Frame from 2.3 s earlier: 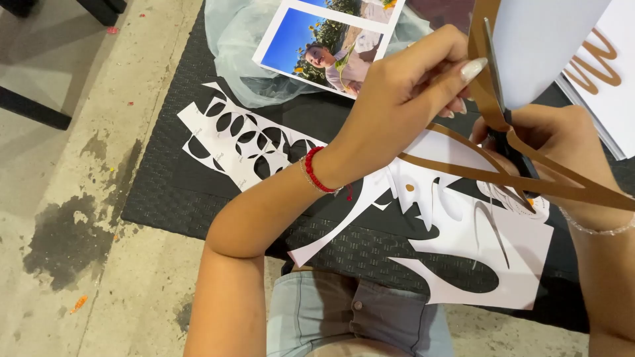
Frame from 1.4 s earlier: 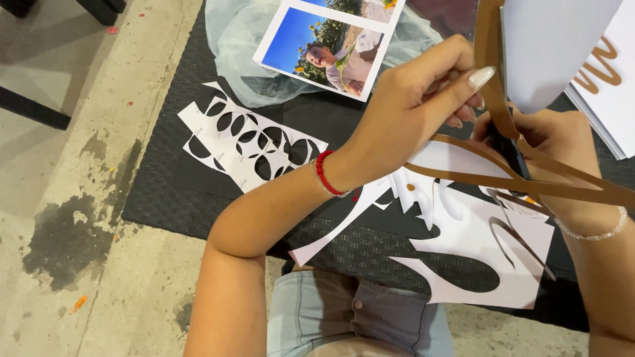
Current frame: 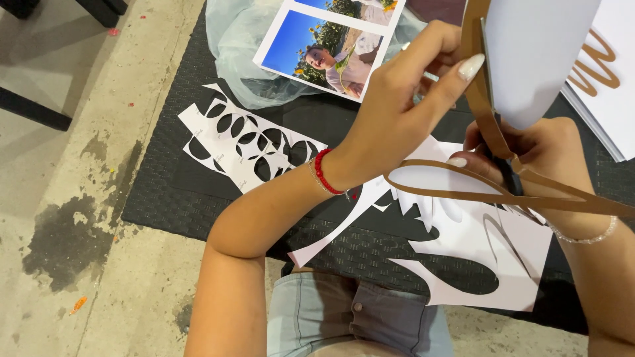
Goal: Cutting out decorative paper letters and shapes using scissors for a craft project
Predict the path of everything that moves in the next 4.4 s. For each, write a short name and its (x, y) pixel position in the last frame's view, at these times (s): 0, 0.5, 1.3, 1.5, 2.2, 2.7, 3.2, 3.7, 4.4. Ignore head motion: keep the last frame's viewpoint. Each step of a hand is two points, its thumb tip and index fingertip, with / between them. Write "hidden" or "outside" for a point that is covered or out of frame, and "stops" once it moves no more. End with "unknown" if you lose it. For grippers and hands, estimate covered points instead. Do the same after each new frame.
black-handled scissors: (499, 134) (505, 136) (505, 125) (512, 122) (508, 127) (498, 125) (503, 126) (506, 137) hidden
brown cursive paper lettering cutout: (496, 124) (501, 129) (500, 126) (505, 125) (494, 108) (509, 124) (509, 126) (505, 127) (546, 140)
left hand: (472, 66)/(465, 74) (477, 76)/(463, 97) (471, 60)/(451, 89) (473, 67)/(467, 87) (452, 43)/(460, 60) (479, 75)/(470, 90) (482, 78)/(459, 91) (479, 84)/(467, 80) (471, 117)/(522, 119)
right hand: (459, 160)/(474, 155) (459, 159)/(478, 154) (462, 166)/(472, 153) (469, 160)/(472, 120) (465, 181)/(448, 125) (469, 158)/(467, 114) (474, 153)/(474, 115) (475, 138)/(479, 118) (613, 47)/(598, 75)

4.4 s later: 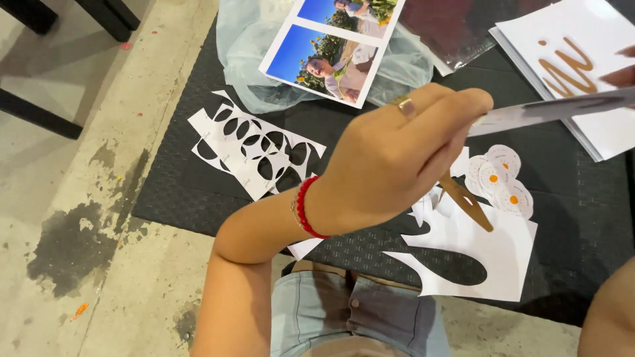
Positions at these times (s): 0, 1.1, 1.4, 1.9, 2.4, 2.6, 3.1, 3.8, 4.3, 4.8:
black-handled scissors: hidden (380, 311) (364, 287) (377, 299) (379, 302) (375, 302) (368, 289) (368, 291) (372, 299) (374, 302)
brown cursive paper lettering cutout: (506, 124) (370, 230) (358, 239) (349, 228) (347, 226) (344, 224) (354, 247) (369, 272) (370, 282) (372, 285)
left hand: (446, 108)/(485, 106) (321, 209)/(314, 193) (318, 226)/(303, 205) (312, 221)/(291, 204) (309, 218)/(284, 204) (308, 217)/(281, 205) (323, 237)/(304, 222) (342, 266)/(320, 236) (343, 275)/(320, 235) (343, 275)/(331, 250)
right hand: (593, 56)/(581, 82) (368, 333)/(375, 341) (346, 300)/(352, 303) (358, 316)/(363, 309) (362, 319)/(366, 313) (358, 319)/(365, 317) (352, 310)/(354, 302) (345, 304)/(352, 281) (351, 315)/(359, 301) (352, 316)/(362, 313)

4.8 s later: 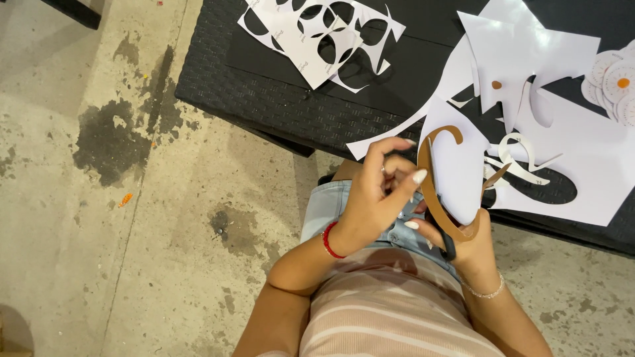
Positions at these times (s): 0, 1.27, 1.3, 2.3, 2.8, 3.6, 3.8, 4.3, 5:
brown cursive paper lettering cutout: (452, 186) (460, 195) (461, 197) (458, 203) (459, 207) (468, 215) (469, 217) stops
left hand: (418, 173)/(406, 146) (428, 172)/(426, 191) (428, 174)/(425, 192) (420, 166)/(415, 182) (421, 172)/(415, 193) (433, 181)/(428, 202) (433, 180)/(428, 200) (421, 172)/(419, 183) (420, 179)/(417, 192)
right hand: (410, 221)/(420, 219) (415, 241)/(412, 217) (415, 241)/(413, 218) (412, 232)/(415, 212) (412, 229)/(417, 211) (418, 232)/(425, 212) (417, 228)/(425, 215) (414, 233)/(419, 214) (412, 238)/(419, 220)

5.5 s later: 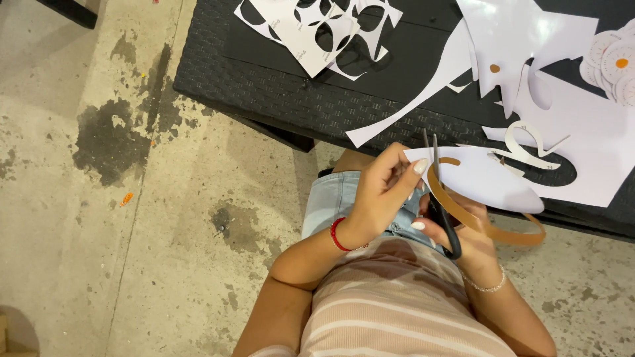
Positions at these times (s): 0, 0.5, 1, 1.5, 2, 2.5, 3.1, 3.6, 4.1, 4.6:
brown cursive paper lettering cutout: (471, 201) (471, 202) (477, 200) (477, 202) (481, 196) (482, 185) (480, 186) (468, 176) (465, 174) (465, 171)
left hand: (419, 163)/(420, 173) (425, 176)/(425, 184) (421, 174)/(424, 184) (416, 169)/(416, 176) (421, 174)/(423, 184) (420, 180)/(421, 191) (414, 168)/(418, 173) (419, 183)/(418, 189) (423, 182)/(424, 189) (423, 179)/(425, 190)

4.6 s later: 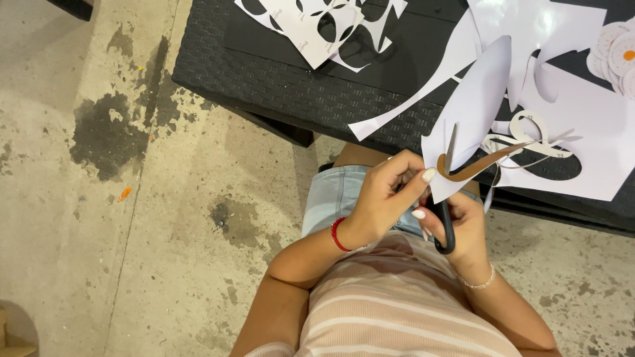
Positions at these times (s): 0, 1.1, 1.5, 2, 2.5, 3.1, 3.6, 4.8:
black-handled scissors: (443, 198) (446, 189) (450, 156) (446, 88) (523, 219) (613, 118) (494, 198) (508, 141)
brown cursive paper lettering cutout: (472, 164) (478, 160) (477, 125) outside (524, 27) (589, 79) (562, 76) (553, 147)
left hand: (429, 172)/(431, 183) (425, 160)/(426, 170) (424, 133)/(424, 141) outside unknown
right hand: (414, 210)/(421, 209) (416, 203)/(427, 207) (417, 171)/(433, 177) (431, 101)/(409, 108) (500, 260)/(484, 226) (570, 134)/(594, 117) (473, 214)/(483, 207) (454, 154)/(473, 130)

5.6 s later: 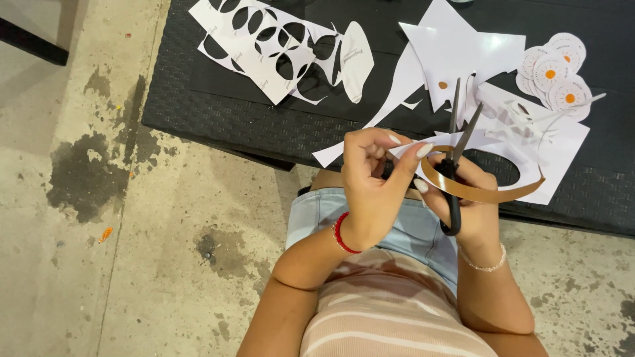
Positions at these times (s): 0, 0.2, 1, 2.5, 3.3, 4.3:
black-handled scissors: (449, 167) (449, 169) (450, 175) (455, 167) (570, 301) (509, 13)
brown cursive paper lettering cutout: (476, 185) (475, 191) (448, 209) (446, 202) (424, 118) (434, 31)
left hand: (424, 147)/(391, 143) (425, 144)/(389, 137) (438, 137)/(404, 91) (428, 129)/(426, 134) outside outside
right hand: (419, 182)/(428, 168) (420, 181)/(429, 171) (430, 191)/(433, 185) (433, 187)/(436, 179) (551, 326)/(539, 316) (479, 51)/(482, 49)

